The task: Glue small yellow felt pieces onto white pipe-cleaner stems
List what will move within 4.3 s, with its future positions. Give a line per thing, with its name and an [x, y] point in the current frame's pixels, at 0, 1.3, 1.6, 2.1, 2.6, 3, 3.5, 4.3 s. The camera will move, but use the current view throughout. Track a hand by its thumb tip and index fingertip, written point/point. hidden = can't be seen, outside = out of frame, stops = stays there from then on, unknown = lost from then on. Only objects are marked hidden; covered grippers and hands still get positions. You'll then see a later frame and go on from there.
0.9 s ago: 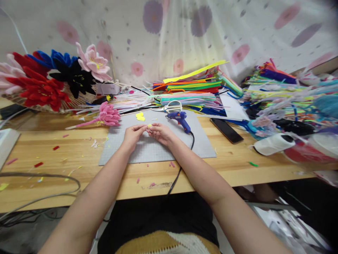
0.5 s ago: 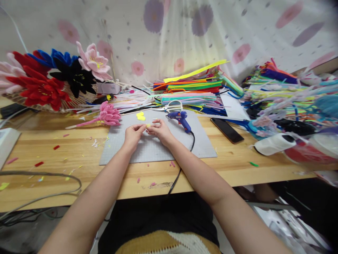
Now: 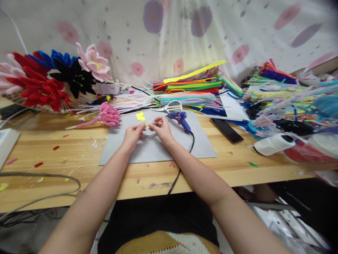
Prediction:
right hand: [149, 124]/[156, 121] [149, 124]/[156, 120] [148, 124]/[155, 121] [148, 124]/[155, 121] [145, 128]/[152, 122] [147, 127]/[154, 122] [153, 127]/[155, 122] [145, 131]/[149, 125]

